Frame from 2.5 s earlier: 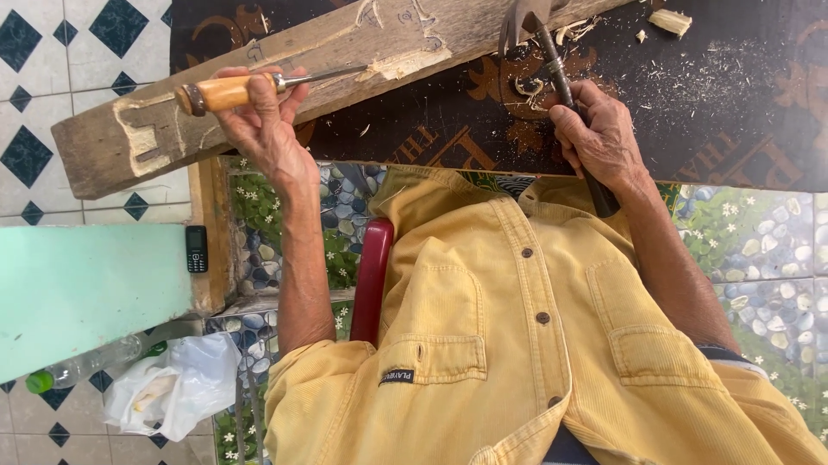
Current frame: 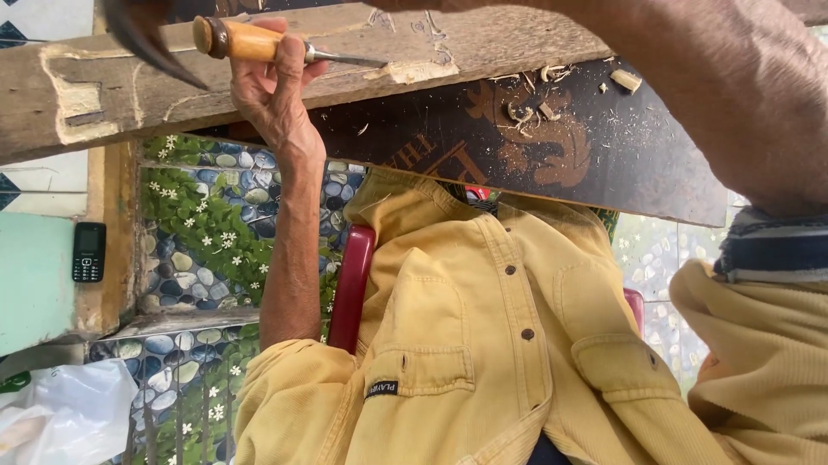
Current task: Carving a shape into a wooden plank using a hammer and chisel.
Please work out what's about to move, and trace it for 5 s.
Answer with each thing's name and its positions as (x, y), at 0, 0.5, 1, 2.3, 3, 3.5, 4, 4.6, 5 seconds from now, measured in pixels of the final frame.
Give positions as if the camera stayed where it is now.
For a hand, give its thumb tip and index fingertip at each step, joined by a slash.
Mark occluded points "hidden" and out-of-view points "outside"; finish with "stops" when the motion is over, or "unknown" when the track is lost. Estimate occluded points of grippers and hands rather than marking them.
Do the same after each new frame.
wooden-handled chisel: (287, 49) (293, 52) (292, 50) (441, 16) (455, 18) (483, 46) (486, 49) (483, 51) (478, 54)
claw hammer with black grip: hidden hidden (566, 16) (625, 149) (630, 150) (699, 91) (632, 101) (619, 104) (611, 107)
left hand: (291, 48)/(280, 33) (289, 51)/(276, 37) (302, 45)/(278, 30) (466, 27)/outside (468, 30)/outside (494, 43)/(500, 36) (502, 46)/(496, 39) (504, 49)/(504, 36) (501, 51)/(504, 35)

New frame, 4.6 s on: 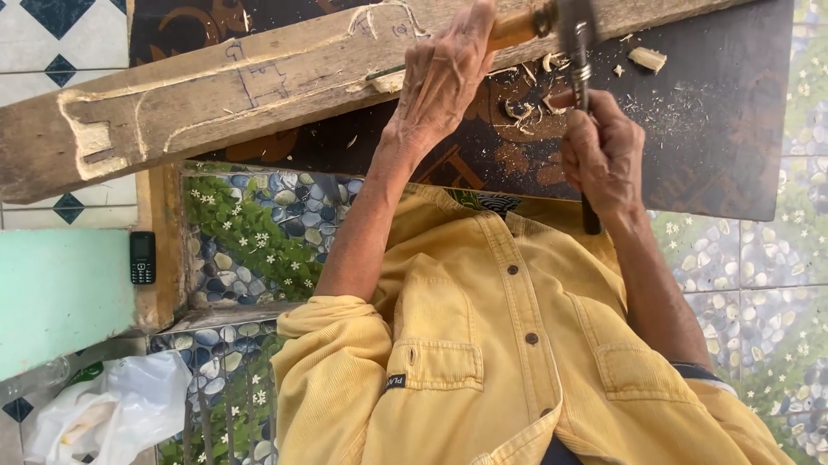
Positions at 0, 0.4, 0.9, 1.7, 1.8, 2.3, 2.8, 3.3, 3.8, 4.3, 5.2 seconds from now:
wooden-handled chisel: (466, 45) (461, 49) (458, 50) (455, 49) (454, 51) (452, 48) (257, 14) (182, 18) (137, 20) (157, 22) (180, 18)
claw hammer with black grip: (582, 110) (577, 110) (601, 107) (597, 105) (561, 116) (576, 114) (563, 153) (550, 146) stops
left hand: (490, 40)/(485, 27) (486, 42)/(486, 26) (483, 52)/(487, 7) (478, 60)/(473, 29) (478, 59)/(474, 10) (478, 48)/(468, 5) outside (145, 0)/(167, 9) outside/(135, 12) outside (135, 2)/outside
right hand: (576, 113)/(559, 109) (570, 123)/(554, 121) (597, 117)/(579, 112) (595, 111)/(579, 107) (555, 125)/(539, 127) (572, 121)/(555, 122) (539, 161)/(538, 140) (388, 70)/(370, 40) (377, 60)/(360, 52) (372, 44)/(363, 46) (344, 63)/(345, 56)

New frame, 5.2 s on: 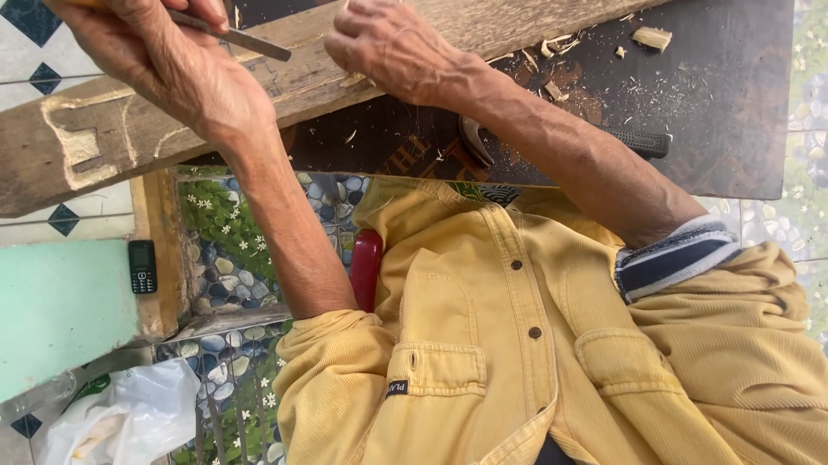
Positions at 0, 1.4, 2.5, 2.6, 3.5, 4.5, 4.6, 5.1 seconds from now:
wooden-handled chisel: (175, 15) (150, 12) (197, 22) (196, 20) (566, 113) (485, 62) (490, 63) (497, 74)
left hand: outside outside outside outside (587, 124)/(620, 43) (498, 40)/(536, 22) (534, 58)/(541, 20) (550, 84)/(558, 40)
right hand: (343, 57)/(343, 50) (394, 53)/(405, 63) (353, 49)/(347, 45) (354, 45)/(346, 43) outside (576, 108)/(572, 108) stops

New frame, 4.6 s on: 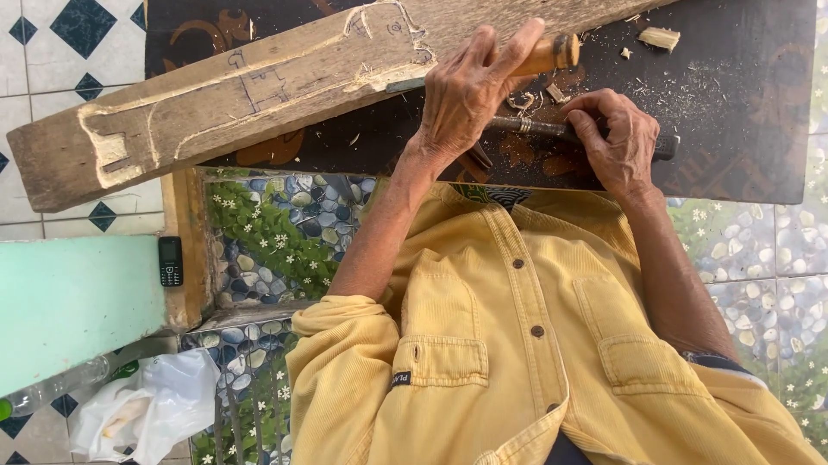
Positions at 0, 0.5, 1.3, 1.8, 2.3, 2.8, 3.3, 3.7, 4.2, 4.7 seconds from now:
wooden-handled chisel: (485, 67) (493, 78) (481, 69) (478, 74) (470, 67) (474, 57) (463, 24) (463, 30) (460, 36) (468, 28)
claw hammer with black grip: (564, 132) (566, 131) (566, 130) (565, 131) (562, 133) (564, 134) (576, 142) (650, 61) (628, 62) (617, 86)
left hand: (531, 61)/(532, 25) (547, 87)/(551, 44) (534, 72)/(530, 32) (536, 82)/(532, 41) (530, 73)/(523, 29) (529, 59)/(523, 15) (513, 7)/outside (515, 14)/outside (510, 16)/(480, 0) (522, 13)/outside
right hand: (575, 110)/(569, 111) (575, 110)/(572, 107) (563, 122)/(563, 118) (555, 140)/(563, 119) (554, 141)/(561, 120) (563, 144)/(563, 122) (570, 156)/(579, 149) (648, 65)/(657, 27) (633, 59)/(619, 40) (627, 85)/(607, 71)

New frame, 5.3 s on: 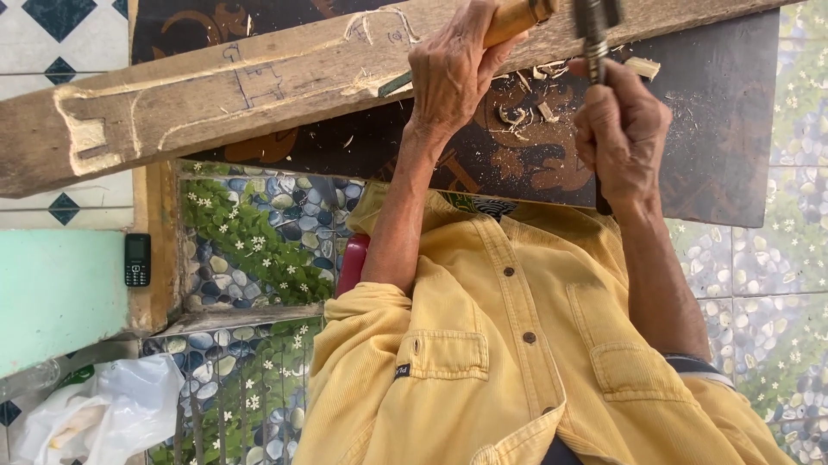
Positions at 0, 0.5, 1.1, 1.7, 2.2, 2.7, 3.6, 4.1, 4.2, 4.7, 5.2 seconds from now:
wooden-handled chisel: (470, 45) (464, 47) (471, 52) (459, 56) (466, 57) (467, 60) (461, 65) (461, 62) (458, 61) stops
claw hammer with black grip: (599, 88) (650, 96) (588, 114) (647, 104) (649, 100) (616, 115) (567, 139) (655, 126) (672, 126) (604, 126) (562, 130)
left hand: (519, 38)/outside (518, 39)/outside (513, 46)/(490, 33) (505, 52)/(487, 44) (513, 47)/(491, 40) (521, 55)/(496, 38) (515, 65)/(490, 38) (500, 53)/(496, 30) (496, 49)/(492, 27) (490, 53)/(481, 19) (496, 54)/(480, 12)
right hand: (598, 89)/(578, 72) (650, 90)/(636, 65) (583, 112)/(563, 100) (642, 104)/(624, 84) (647, 97)/(630, 83) (611, 112)/(596, 98) (556, 132)/(545, 139) (660, 107)/(637, 113) (677, 106)/(659, 108) (595, 109)/(587, 113) (550, 120)/(545, 127)

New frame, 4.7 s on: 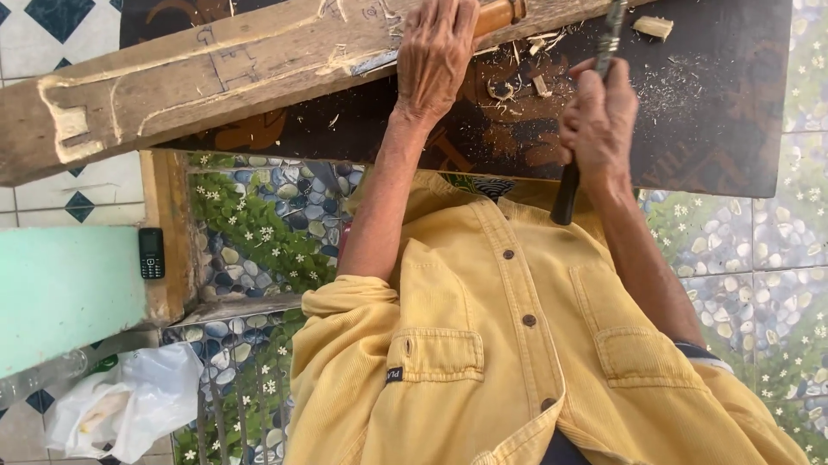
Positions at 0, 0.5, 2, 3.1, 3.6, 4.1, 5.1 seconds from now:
wooden-handled chisel: (440, 37) (441, 31) (431, 29) (430, 29) outside outside (427, 31)
claw hammer with black grip: (595, 90) (551, 98) (606, 72) (589, 116) (588, 119) (585, 120) (619, 76)
left hand: (481, 23)/outside (487, 24)/outside (471, 12)/outside (461, 10)/outside outside outside (466, 17)/outside
right hand: (585, 73)/(577, 78) (538, 88)/(534, 96) (590, 55)/(584, 61) (578, 100)/(569, 113) (576, 100)/(567, 113) (572, 104)/(564, 113) (611, 49)/(590, 56)

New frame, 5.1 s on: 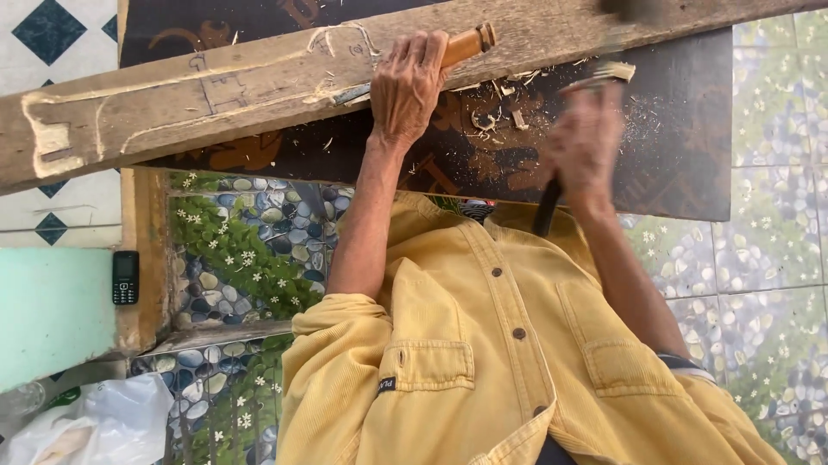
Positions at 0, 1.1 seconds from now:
claw hammer with black grip: (589, 110) (517, 129)
right hand: (581, 87)/(563, 93) (503, 119)/(507, 132)

